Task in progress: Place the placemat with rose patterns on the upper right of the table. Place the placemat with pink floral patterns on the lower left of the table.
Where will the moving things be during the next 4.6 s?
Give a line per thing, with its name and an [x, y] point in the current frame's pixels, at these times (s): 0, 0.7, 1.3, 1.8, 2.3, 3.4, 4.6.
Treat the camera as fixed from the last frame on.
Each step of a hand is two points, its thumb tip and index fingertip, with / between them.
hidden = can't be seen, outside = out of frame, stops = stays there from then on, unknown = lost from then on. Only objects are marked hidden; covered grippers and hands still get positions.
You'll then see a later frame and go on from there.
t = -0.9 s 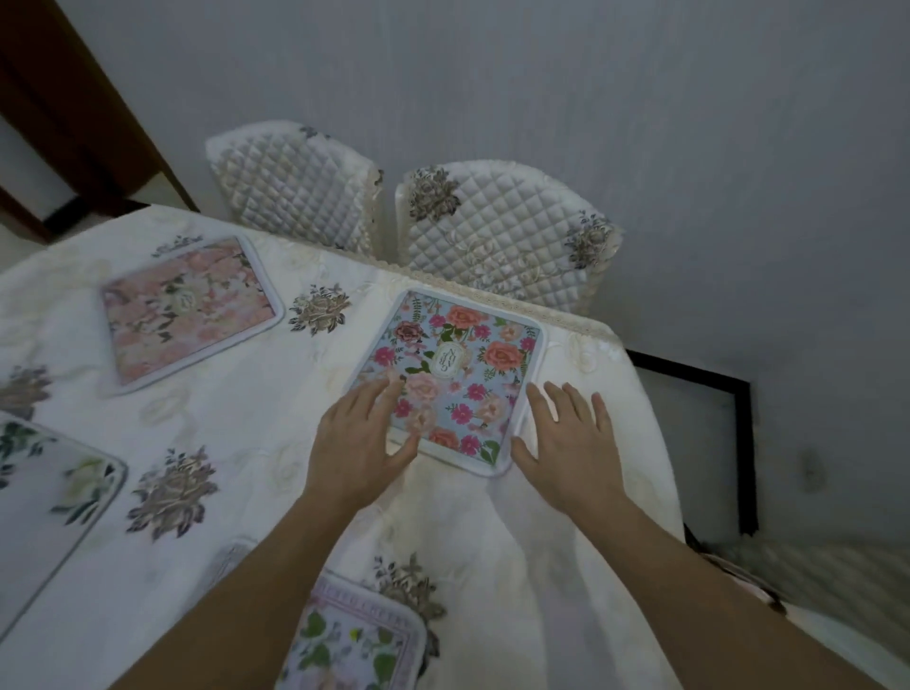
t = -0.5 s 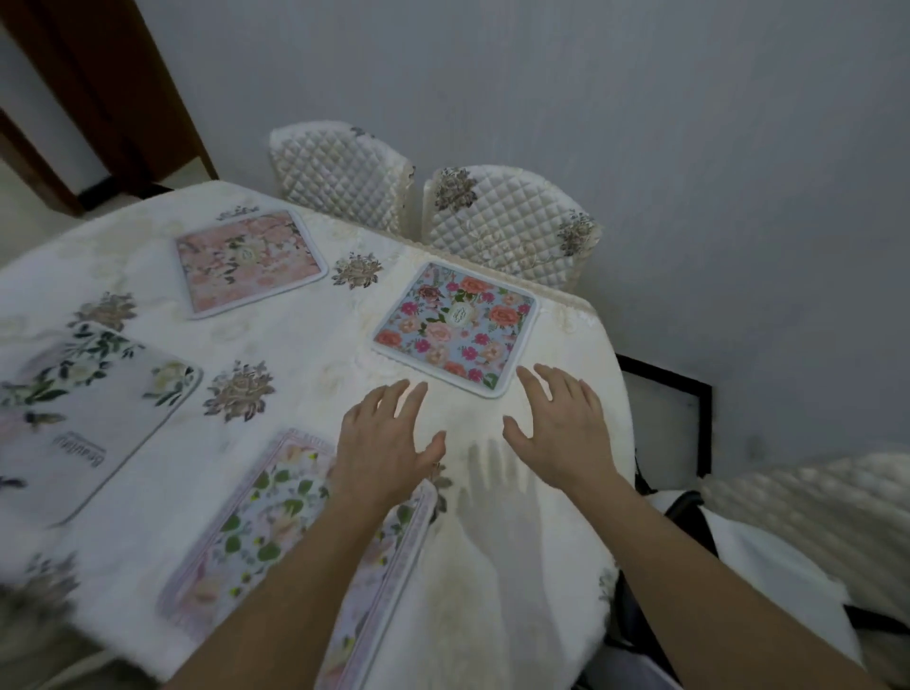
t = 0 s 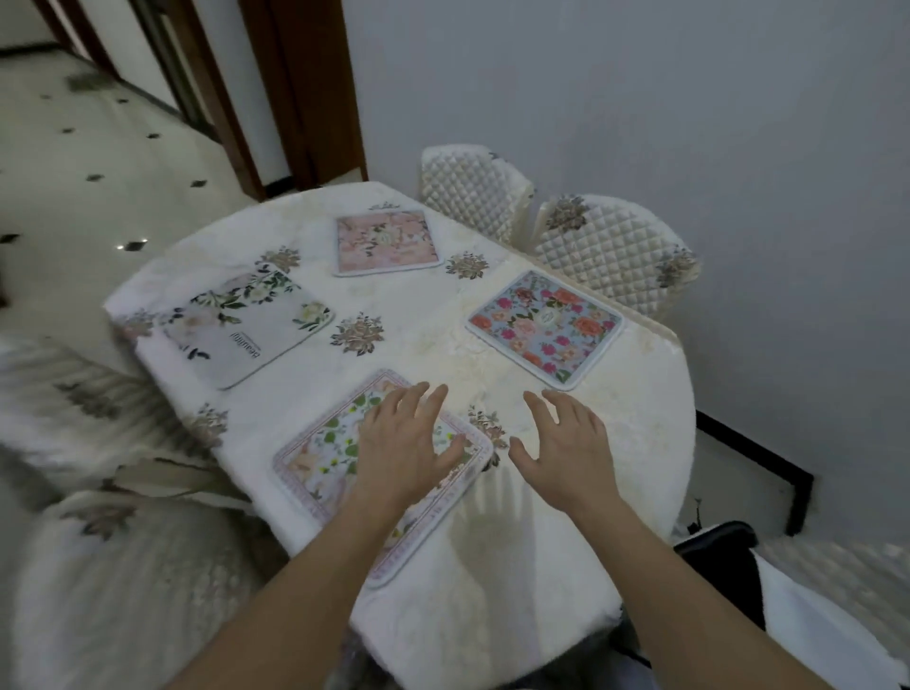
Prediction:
left hand: [459, 436]/[438, 394] outside/[77, 686] outside outside outside outside [232, 132]/[253, 129]
right hand: [515, 439]/[531, 402] [224, 644]/[232, 572] outside outside outside outside [242, 140]/[264, 148]

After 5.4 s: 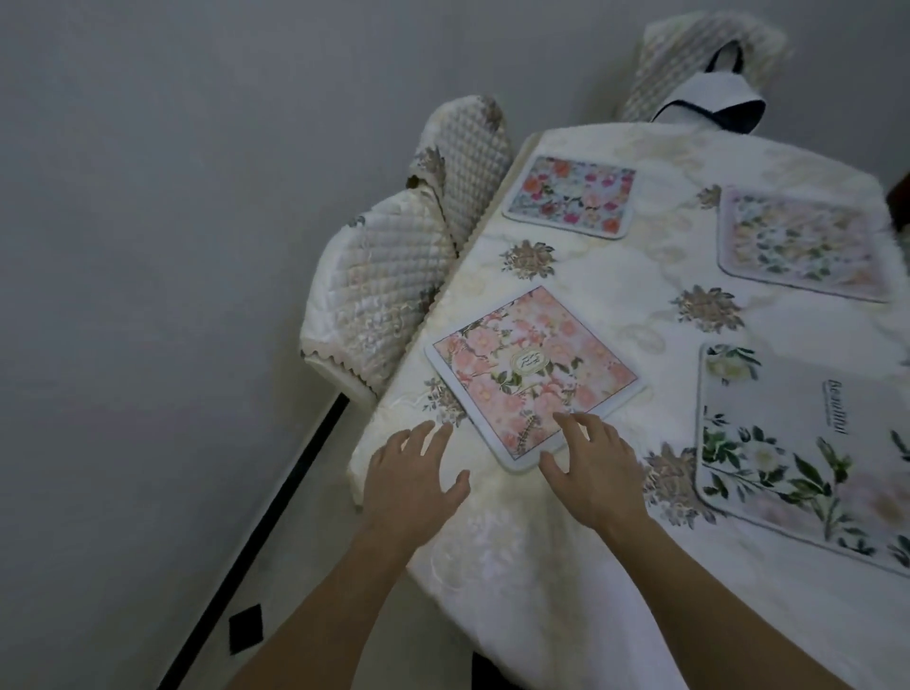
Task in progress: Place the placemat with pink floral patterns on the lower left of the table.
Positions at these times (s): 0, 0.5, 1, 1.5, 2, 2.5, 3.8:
pink floral placemat: [532, 371] [532, 371] [527, 369] [519, 362] [521, 341] stops
left hand: [466, 474]/[443, 435] [482, 388]/[457, 369] [471, 382]/[449, 381] [463, 352]/[448, 351] [472, 304]/[465, 314] [463, 316]/[455, 307] [493, 336]/[487, 302]
right hand: [545, 457]/[559, 421] [585, 384]/[600, 363] [580, 334]/[594, 322] [576, 328]/[593, 342] [585, 348]/[592, 365] [583, 358]/[587, 372] [549, 347]/[585, 324]

